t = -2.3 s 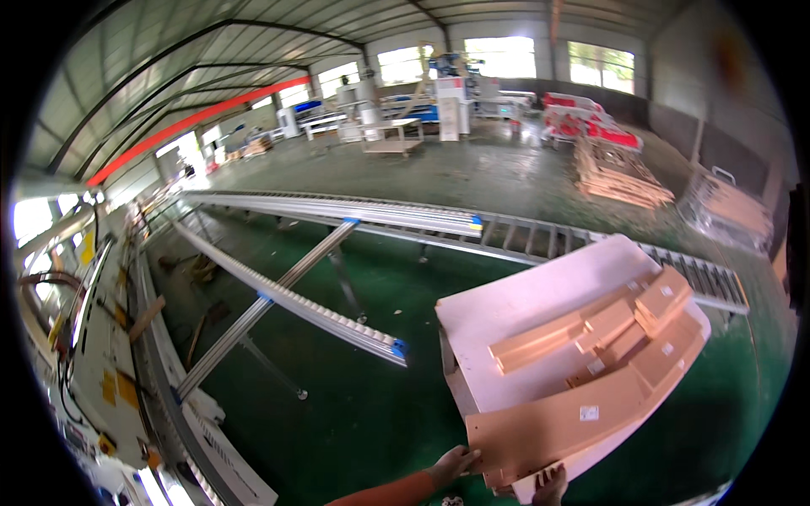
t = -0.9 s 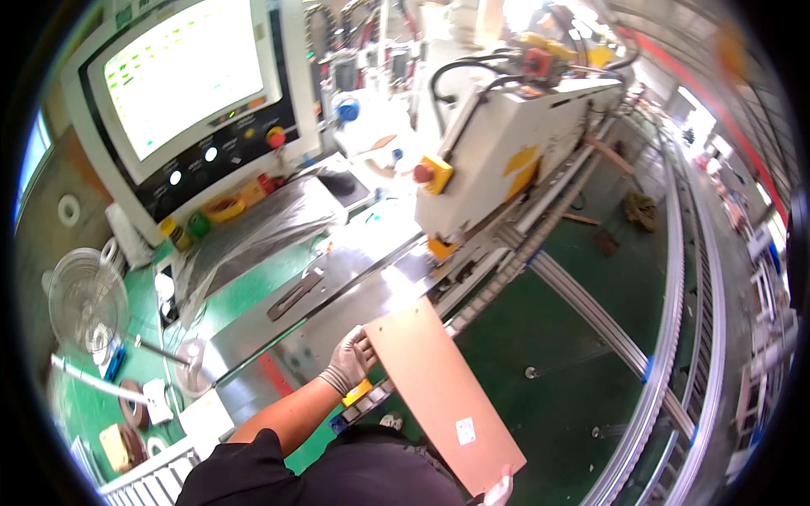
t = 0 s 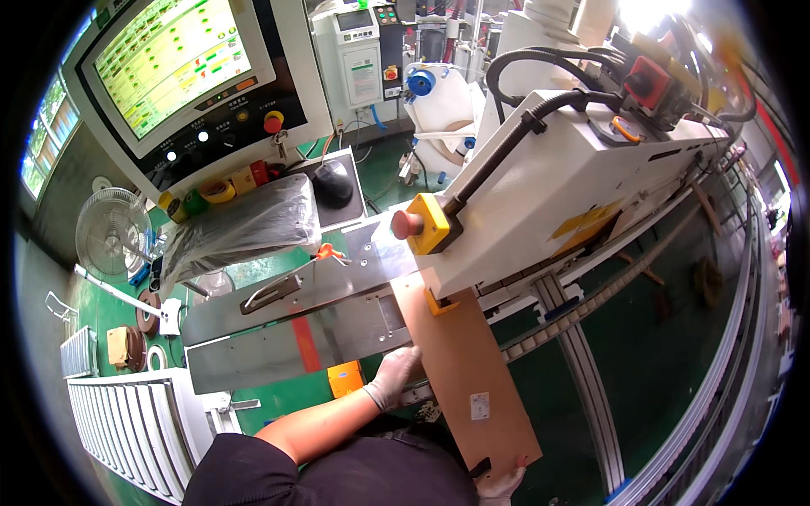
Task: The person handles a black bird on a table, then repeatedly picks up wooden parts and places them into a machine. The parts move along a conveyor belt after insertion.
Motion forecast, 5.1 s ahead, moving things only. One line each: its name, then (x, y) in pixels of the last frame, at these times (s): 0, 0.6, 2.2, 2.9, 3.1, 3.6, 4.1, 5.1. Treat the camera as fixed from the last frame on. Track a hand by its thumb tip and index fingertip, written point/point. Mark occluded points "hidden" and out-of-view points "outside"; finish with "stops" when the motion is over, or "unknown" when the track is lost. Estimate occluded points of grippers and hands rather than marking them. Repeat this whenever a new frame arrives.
long wooden panel with white label: (468, 377) (548, 347) (711, 243) stops
long wooden panel with white label: hidden hidden hidden outside outside outside outside (383, 398)
left hand: (419, 348)/(428, 356) (479, 361)/(482, 350) (356, 468)/(370, 465) outside outside outside (368, 505)/(393, 497) (345, 376)/(357, 388)
right hand: (524, 457)/(512, 436) (565, 430)/(562, 421) outside outside outside outside outside (432, 477)/(419, 459)

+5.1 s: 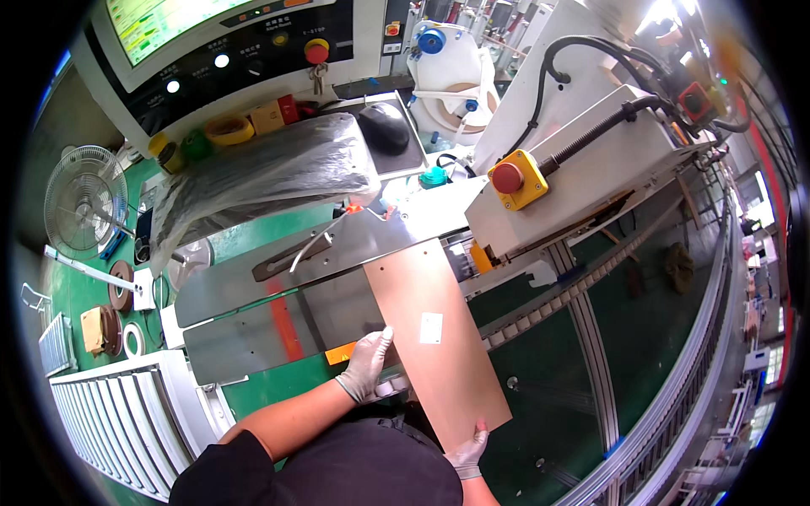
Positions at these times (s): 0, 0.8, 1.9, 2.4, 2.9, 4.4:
long wooden panel with white label: (437, 344) (540, 302) (702, 201) stops
long wooden panel with white label: outside outside outside outside outside (407, 401)
left hand: (390, 329)/(402, 339) (497, 273)/(509, 280) (480, 314)/(497, 306) outside outside (350, 348)/(381, 356)
right hand: (484, 416)/(465, 402) (567, 356)/(555, 342) outside outside outside (464, 477)/(458, 461)

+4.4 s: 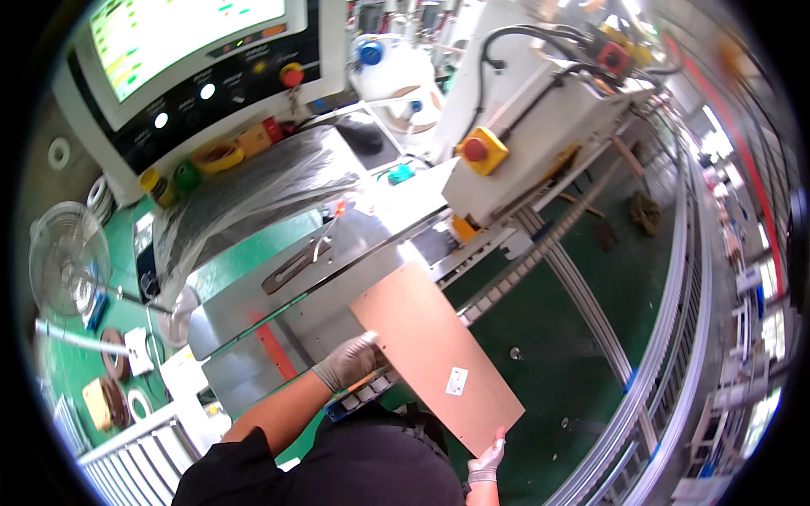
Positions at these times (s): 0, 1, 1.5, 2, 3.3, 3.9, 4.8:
long wooden panel with white label: (438, 358) (522, 278) (621, 162) stops
long wooden panel with white label: hidden hidden hidden hidden outside outside (451, 422)
left hand: (372, 328)/(399, 332) (458, 259)/(471, 269) (500, 292)/(492, 280) (464, 314)/(466, 284) outside outside (401, 345)/(410, 348)
right hand: (506, 431)/(494, 421) (560, 330)/(540, 322) (549, 333)/(541, 332) (443, 489)/(439, 490) outside outside (483, 490)/(473, 473)

